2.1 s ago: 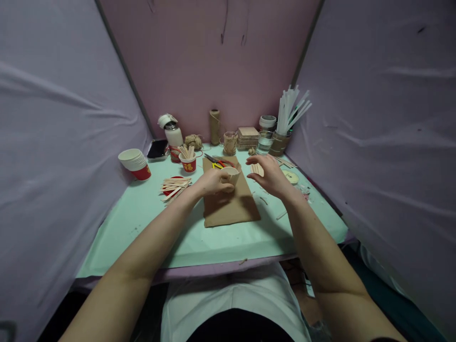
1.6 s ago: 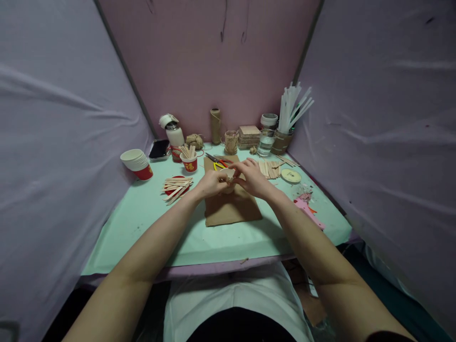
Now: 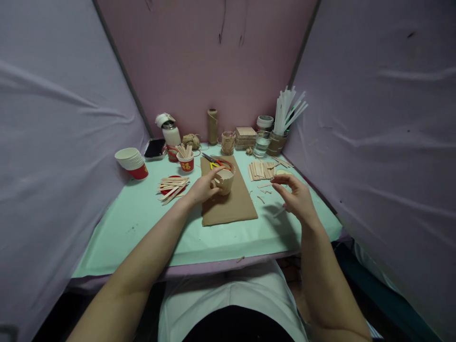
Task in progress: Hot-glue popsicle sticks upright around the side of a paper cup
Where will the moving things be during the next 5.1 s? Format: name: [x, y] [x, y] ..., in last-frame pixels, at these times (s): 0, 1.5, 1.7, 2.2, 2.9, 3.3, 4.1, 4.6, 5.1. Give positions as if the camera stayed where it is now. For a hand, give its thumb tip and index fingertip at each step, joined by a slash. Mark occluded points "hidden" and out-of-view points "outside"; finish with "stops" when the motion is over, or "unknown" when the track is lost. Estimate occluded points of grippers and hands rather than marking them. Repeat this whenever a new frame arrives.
paper cup with popsicle sticks glued on: [224, 181] [222, 183] [222, 183] [222, 183] [222, 183] [222, 183] [219, 184] [217, 173] [217, 180]
pink hot glue gun: [298, 203] [298, 203] [298, 203] [298, 203] [298, 203] [292, 208] [290, 198] [285, 204] [291, 207]
wooden popsicle stick: hidden hidden hidden [229, 194] [215, 191] [208, 189] hidden hidden hidden
left hand: [221, 191]/[225, 167] [204, 181]/[209, 177] [204, 181]/[209, 177] [224, 196]/[223, 192] [218, 190]/[219, 190] [210, 187]/[212, 189] [211, 188]/[217, 175] [218, 173]/[211, 182] [220, 181]/[217, 188]
right hand: [274, 183]/[274, 180] [261, 175]/[264, 171] [261, 173]/[265, 170] [236, 197]/[234, 199] [253, 204]/[251, 205] [292, 212]/[301, 204] [290, 204]/[291, 200] [276, 199]/[282, 193] [232, 188]/[235, 190]

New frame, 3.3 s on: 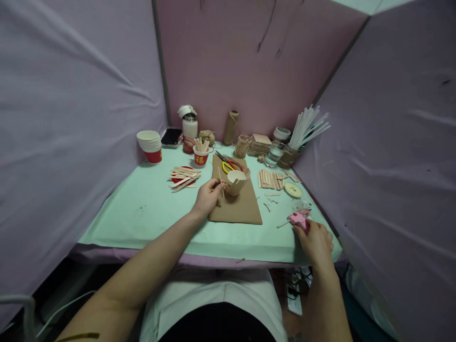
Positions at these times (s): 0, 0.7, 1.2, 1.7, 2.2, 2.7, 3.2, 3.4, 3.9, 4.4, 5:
paper cup with popsicle sticks glued on: [236, 182] [234, 182] [235, 172] [234, 179] [230, 184] [230, 182] [230, 186] [230, 185] [237, 186] stops
pink hot glue gun: [299, 220] [300, 210] [294, 215] [298, 220] stops
left hand: [224, 183]/[225, 186] [224, 184]/[232, 173] [236, 172]/[226, 179] [237, 179]/[231, 186] [236, 179]/[231, 184] [239, 181]/[233, 186] [237, 181]/[231, 187] [236, 180]/[230, 187] [243, 184]/[236, 189] [240, 183]/[233, 188] [236, 176]/[238, 188]
right hand: [296, 225]/[306, 220] [298, 217]/[297, 213] [285, 209]/[291, 204] [246, 188]/[247, 191] [244, 189]/[244, 192] [245, 187]/[244, 191] [244, 188]/[243, 191] [244, 188]/[243, 192] [249, 190]/[250, 193] [247, 193]/[247, 193] [255, 192]/[251, 193]

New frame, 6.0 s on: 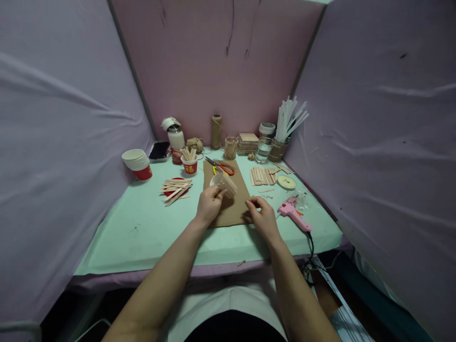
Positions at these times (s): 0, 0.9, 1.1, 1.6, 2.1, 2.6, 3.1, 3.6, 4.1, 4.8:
pink hot glue gun: [293, 213] [291, 210] [289, 209] [288, 205] [246, 222] [246, 221] [257, 215] [251, 221] [248, 225] [241, 226]
wooden popsicle stick: hidden [199, 180] [195, 179] [202, 200] [212, 213] [210, 215] [212, 230] [219, 221] [217, 212] [216, 209]
left hand: [227, 191]/[224, 195] [199, 180]/[206, 178] [197, 180]/[203, 177] [204, 196]/[207, 188] [213, 213]/[214, 210] [213, 212]/[212, 205] [221, 226]/[225, 230] [221, 226]/[225, 227] [218, 218]/[221, 217] [219, 218]/[220, 216]
right hand: [248, 201]/[247, 205] [288, 215]/[295, 209] [289, 213]/[295, 210] [289, 214]/[280, 210] [251, 232]/[238, 233] [251, 230]/[240, 232] [245, 228]/[246, 220] [234, 230]/[237, 227] [233, 230]/[239, 226] [229, 231]/[235, 226]

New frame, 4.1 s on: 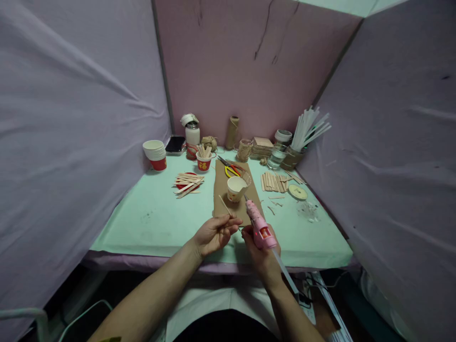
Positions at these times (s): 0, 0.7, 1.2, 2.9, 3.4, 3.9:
pink hot glue gun: [260, 227] [253, 227] [267, 223] hidden [260, 235] [259, 236]
wooden popsicle stick: [228, 210] [228, 207] [237, 213] [230, 216] stops

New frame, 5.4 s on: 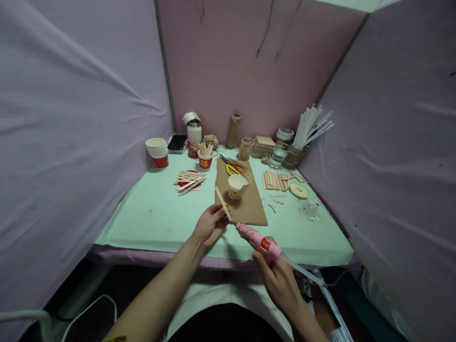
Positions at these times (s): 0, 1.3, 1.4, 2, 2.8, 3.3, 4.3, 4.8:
pink hot glue gun: [261, 243] [308, 224] stops
wooden popsicle stick: [224, 204] [241, 187] [240, 187] [241, 187] [241, 192] [241, 193] hidden hidden
left hand: [226, 208]/[225, 205] [234, 196]/[235, 193] [234, 196]/[235, 193] [230, 195]/[238, 181] [236, 193]/[232, 192] [238, 195]/[234, 194] [233, 190]/[230, 188] [231, 192]/[231, 192]
right hand: [253, 250]/[248, 244] [251, 185]/[253, 185] [247, 183]/[249, 186] [247, 178]/[249, 185] [242, 170]/[243, 174] [242, 172]/[244, 176] [242, 178]/[244, 181] [239, 181]/[243, 187]

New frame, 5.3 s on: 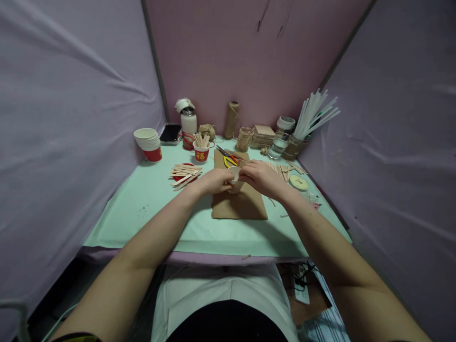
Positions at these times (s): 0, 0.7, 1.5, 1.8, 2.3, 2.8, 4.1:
paper cup with popsicle sticks glued on: [236, 181] [240, 182] [245, 182] [247, 183] [251, 180] [248, 182] [260, 179]
left hand: [231, 186]/[230, 187] [236, 189]/[239, 185] [234, 188]/[243, 172] [237, 187]/[246, 173] [238, 190]/[245, 169] [237, 193]/[247, 177] [213, 184]/[213, 177]
right hand: [239, 176]/[241, 180] [245, 179]/[247, 183] [236, 191]/[247, 169] [240, 192]/[252, 170] [242, 189]/[254, 170] [242, 195]/[251, 174] [253, 184]/[264, 175]

